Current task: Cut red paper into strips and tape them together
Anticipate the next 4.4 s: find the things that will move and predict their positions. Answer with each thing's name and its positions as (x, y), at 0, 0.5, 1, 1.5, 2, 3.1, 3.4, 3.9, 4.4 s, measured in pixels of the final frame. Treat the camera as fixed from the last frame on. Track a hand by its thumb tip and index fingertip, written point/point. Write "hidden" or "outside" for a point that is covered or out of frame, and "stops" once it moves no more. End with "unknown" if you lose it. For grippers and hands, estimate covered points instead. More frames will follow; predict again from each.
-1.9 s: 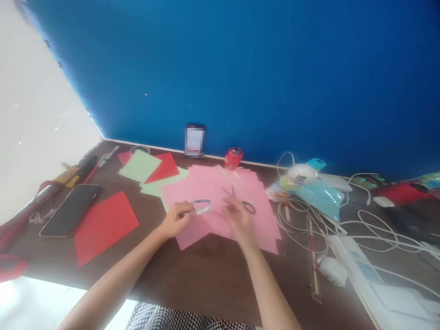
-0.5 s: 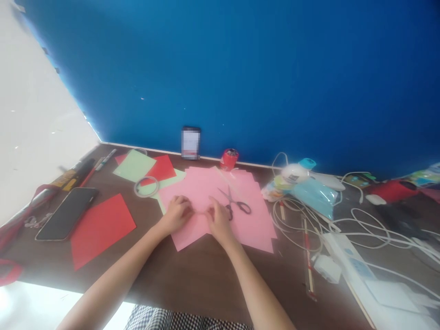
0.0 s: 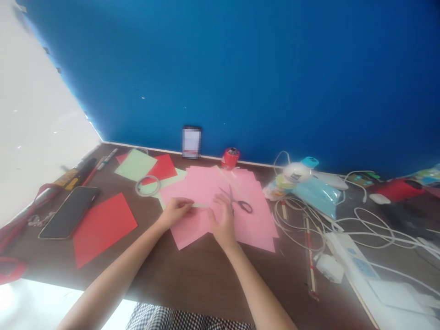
right hand: (211, 208)/(211, 200) (209, 209)/(207, 208) stops

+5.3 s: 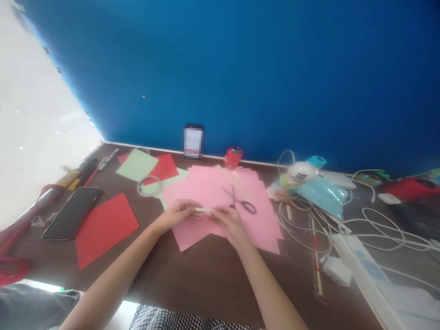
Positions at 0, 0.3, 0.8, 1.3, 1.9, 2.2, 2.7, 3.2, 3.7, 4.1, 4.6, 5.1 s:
white tape backing strip: hidden hidden hidden hidden hidden hidden hidden hidden hidden (214, 206) (242, 198) hidden
left hand: (196, 207)/(201, 206) (196, 206)/(202, 206) (196, 205)/(201, 204) (201, 209)/(203, 211) (204, 212)/(203, 218) (204, 213)/(204, 219) (203, 211)/(205, 216) (202, 216)/(209, 218) (201, 216)/(207, 219) (198, 215)/(203, 218) (196, 213)/(202, 215) (198, 216)/(206, 214)
right hand: (213, 211)/(213, 210) (213, 210)/(214, 211) (213, 208)/(213, 209) (212, 208)/(214, 208) (215, 207)/(221, 204) (218, 206)/(223, 201) (214, 213)/(211, 208) (208, 215)/(202, 214) (209, 215)/(202, 214) (223, 207)/(219, 206) (249, 201)/(247, 202) (217, 207)/(215, 201)

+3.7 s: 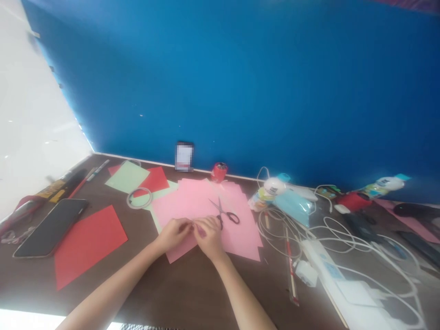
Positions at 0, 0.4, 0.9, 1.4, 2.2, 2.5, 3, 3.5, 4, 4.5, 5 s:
light green paper strip: (193, 222) (196, 220) (192, 216) (198, 220) (200, 218) (201, 221) (200, 222) (224, 207) (232, 213) (218, 247) (219, 253)
pink paper sheet: (188, 213) (188, 213) (188, 213) (188, 213) (188, 213) (188, 213) (188, 213) (191, 214) (207, 212) stops
white tape backing strip: hidden (202, 216) (227, 208) hidden hidden hidden hidden hidden hidden hidden hidden
left hand: (190, 226)/(195, 229) (187, 225)/(191, 228) (185, 223)/(191, 225) (187, 226)/(195, 224) (180, 219)/(189, 214) (181, 222)/(193, 218) (180, 220)/(188, 209) (190, 234)/(193, 223) (210, 229)/(210, 217) (202, 245)/(210, 240) (200, 251)/(210, 247)
right hand: (198, 224)/(191, 224) (210, 217)/(207, 216) (233, 212)/(232, 212) (205, 217)/(204, 211) (210, 218)/(211, 215) (214, 214)/(210, 220) (206, 223)/(206, 221) (228, 214)/(227, 214) (236, 219)/(236, 217) (227, 251)/(228, 252) (232, 258)/(232, 258)

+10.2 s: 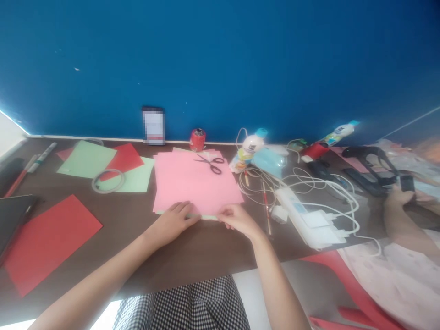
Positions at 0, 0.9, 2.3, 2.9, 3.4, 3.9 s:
light green paper strip: (208, 217) (209, 217) (205, 217) (189, 218) (186, 218) (184, 219)
pink paper sheet: (188, 183) (188, 183) (188, 183) (189, 186) (187, 186) (176, 186)
left hand: (188, 220)/(199, 216) (188, 219)/(199, 216) (181, 216)/(196, 212) (156, 188)/(166, 186) (176, 206)/(184, 205) (171, 199)/(174, 189)
right hand: (217, 216)/(218, 219) (218, 218)/(221, 222) (220, 229)/(215, 220) (206, 231)/(199, 221) (200, 230)/(192, 219) (211, 175)/(208, 166)

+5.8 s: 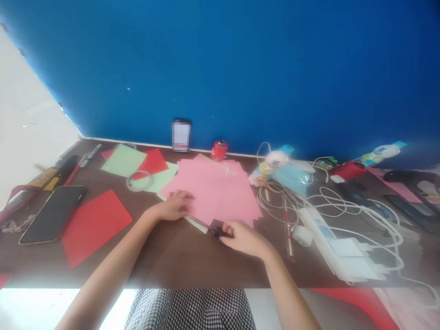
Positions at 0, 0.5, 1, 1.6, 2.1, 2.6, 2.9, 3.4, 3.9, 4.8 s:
right hand: (223, 237)/(227, 239) (221, 237)/(228, 241) (219, 236)/(225, 241) (221, 237)/(227, 241) (226, 241)/(229, 245) (222, 241)/(225, 244) (222, 240)/(226, 244) (219, 240)/(225, 244) (217, 241)/(225, 245) (216, 243)/(220, 248)

